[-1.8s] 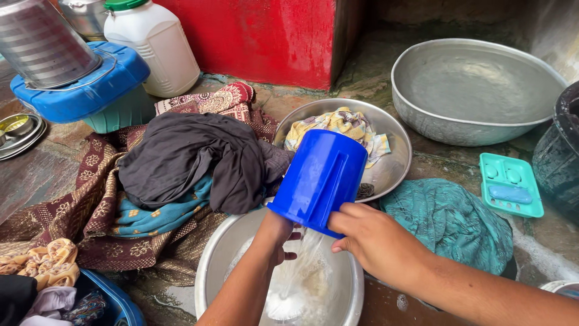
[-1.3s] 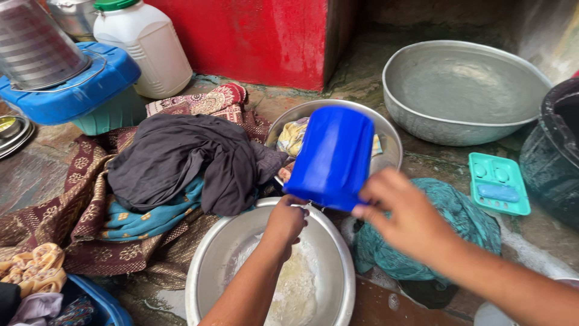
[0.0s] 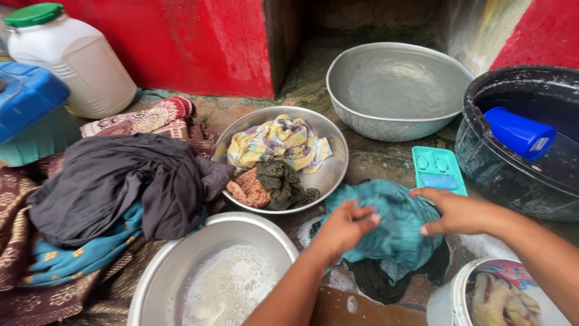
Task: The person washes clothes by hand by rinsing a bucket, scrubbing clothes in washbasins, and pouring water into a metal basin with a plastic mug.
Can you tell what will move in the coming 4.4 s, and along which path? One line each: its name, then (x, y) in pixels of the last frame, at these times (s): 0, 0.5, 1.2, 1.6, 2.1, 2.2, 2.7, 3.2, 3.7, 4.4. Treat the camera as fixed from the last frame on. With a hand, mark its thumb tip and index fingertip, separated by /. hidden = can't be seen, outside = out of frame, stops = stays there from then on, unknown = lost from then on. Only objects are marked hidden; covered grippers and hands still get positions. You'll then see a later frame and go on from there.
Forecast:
teal patterned garment: (389, 225) (336, 161) (227, 293) (238, 283) (242, 278) (240, 277) (242, 302) (238, 295) (239, 286) (238, 289)
left hand: (377, 223)/(375, 212) (277, 180)/(274, 110) (209, 292)/(183, 257) outside/(236, 292) outside/(242, 288) outside/(242, 288) (234, 313)/(231, 290) (224, 255)/(219, 247) (231, 281)/(224, 278) (221, 246)/(230, 258)
right hand: (418, 226)/(411, 192) (366, 107)/(348, 103) (247, 279)/(268, 217) outside/(248, 282) (271, 302)/(253, 273) (274, 303)/(254, 274) (252, 313)/(257, 296) (244, 271)/(255, 243) (242, 285)/(242, 264) (271, 264)/(266, 257)

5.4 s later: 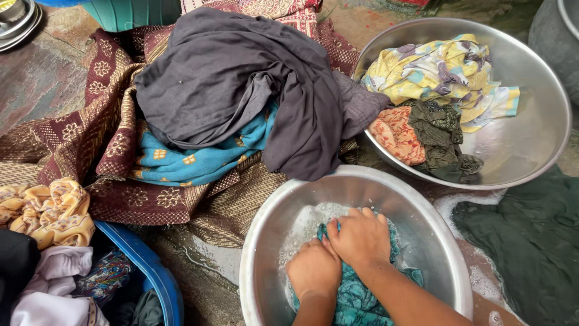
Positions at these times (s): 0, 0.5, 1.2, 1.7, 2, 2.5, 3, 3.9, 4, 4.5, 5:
teal patterned garment: (353, 276) (374, 262) (345, 259) (346, 253) (375, 237) outside outside outside outside outside outside
left hand: (324, 239)/(319, 252) (361, 239)/(349, 251) (341, 307)/(333, 242) (342, 278)/(327, 229) (379, 281)/(367, 208) unknown
right hand: (332, 222)/(341, 228) (388, 229)/(383, 224) (368, 281)/(346, 242) (355, 268)/(356, 230) (397, 267)/(399, 219) outside outside outside outside outside outside

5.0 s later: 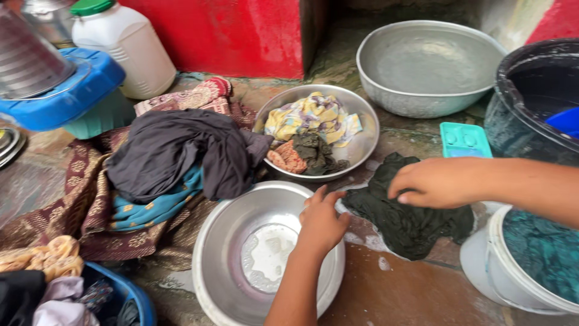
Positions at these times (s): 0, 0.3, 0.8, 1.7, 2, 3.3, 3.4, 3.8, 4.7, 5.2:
wide-rimmed steel basin: (267, 255) (267, 255) (272, 256) (374, 210) (456, 182) (327, 197) (309, 215) (288, 245) (283, 250) (285, 214)
left hand: (348, 218)/(343, 195) (275, 256)/(274, 236) (220, 286)/(214, 288) (308, 215)/(307, 218) (432, 182)/(422, 180) (258, 222)/(250, 220) (238, 239)/(237, 235) (221, 285)/(222, 272) (198, 275)/(204, 276) (240, 187)/(227, 159)
right hand: (403, 202)/(391, 198) (310, 256)/(301, 253) (329, 270)/(321, 254) (489, 209)/(483, 200) (559, 219)/(555, 208) (425, 217)/(431, 202) (393, 220)/(398, 208) (348, 245)/(354, 234) (336, 252)/(341, 243) (316, 158)/(317, 149)

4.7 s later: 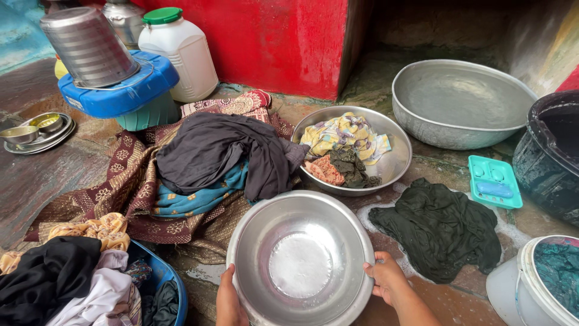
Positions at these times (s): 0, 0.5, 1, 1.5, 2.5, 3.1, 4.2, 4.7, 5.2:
wide-rimmed steel basin: (300, 261) (303, 228) stops
orange floral cloth: (324, 171) (324, 171) (324, 171) (324, 171) (334, 139) (342, 123) (302, 119) (293, 243) (280, 238)
dark olive patterned cloth: (353, 168) (353, 168) (353, 168) (348, 168) (359, 132) (367, 157) stops
left hand: (232, 268)/(233, 271) (295, 185)/(283, 159) (318, 142)/(321, 139) (282, 171)/(286, 169) (310, 148)/(302, 135) (328, 111)/(332, 105) (282, 94)/(290, 103) (280, 229)/(269, 232) (309, 242)/(316, 222)
right hand: (365, 264)/(369, 257) (359, 169)/(359, 161) (382, 133)/(379, 130) (345, 154)/(346, 145) (364, 107)/(370, 90) (387, 110)/(396, 90) (341, 78)/(328, 82) (321, 230)/(320, 236) (348, 183)/(347, 186)

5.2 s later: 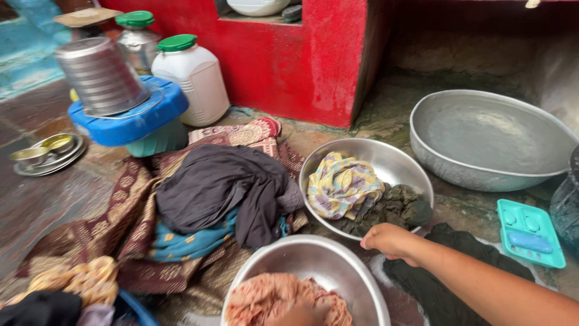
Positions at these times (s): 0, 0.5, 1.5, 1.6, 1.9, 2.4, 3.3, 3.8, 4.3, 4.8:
orange floral cloth: (285, 302) (292, 304) (295, 314) (297, 315) (300, 313) (275, 289) (275, 289) (275, 289) (275, 289) hidden
dark olive patterned cloth: (391, 210) (387, 219) (396, 210) (393, 207) (392, 205) (342, 194) (311, 300) (309, 285) (300, 277) (297, 263)
left hand: (318, 322)/(328, 291) (340, 297)/(338, 260) (364, 300)/(355, 275) (365, 303)/(353, 277) (359, 286)/(344, 271) (343, 241)/(328, 211) outside/(291, 274) (301, 324)/(291, 276) (301, 283)/(292, 259) (342, 249)/(339, 233)
right hand: (365, 243)/(364, 245) (362, 241)/(365, 221) (380, 236)/(374, 217) (384, 225)/(380, 206) (390, 194)/(396, 175) (353, 177)/(342, 156) outside/(305, 278) (314, 323)/(309, 271) (318, 283)/(318, 269) (330, 211)/(347, 174)

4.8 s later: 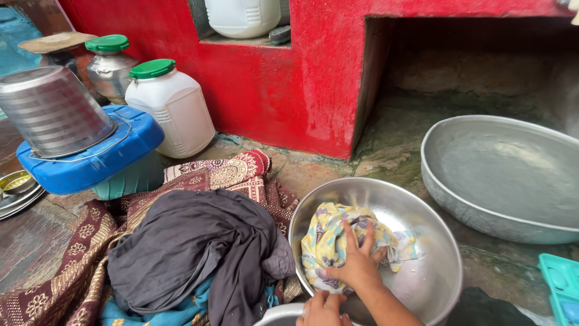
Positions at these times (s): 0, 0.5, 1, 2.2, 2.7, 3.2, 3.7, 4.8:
dark olive patterned cloth: outside (283, 324) hidden hidden hidden hidden hidden hidden
yellow and purple floral cloth: (348, 243) (348, 241) (386, 221) outside outside outside outside outside
left hand: (343, 325)/(339, 299) (338, 317)/(337, 297) outside/(271, 265) outside outside outside outside outside
right hand: (326, 275)/(347, 225) (352, 258)/(356, 237) (439, 231)/(439, 188) outside outside outside outside outside

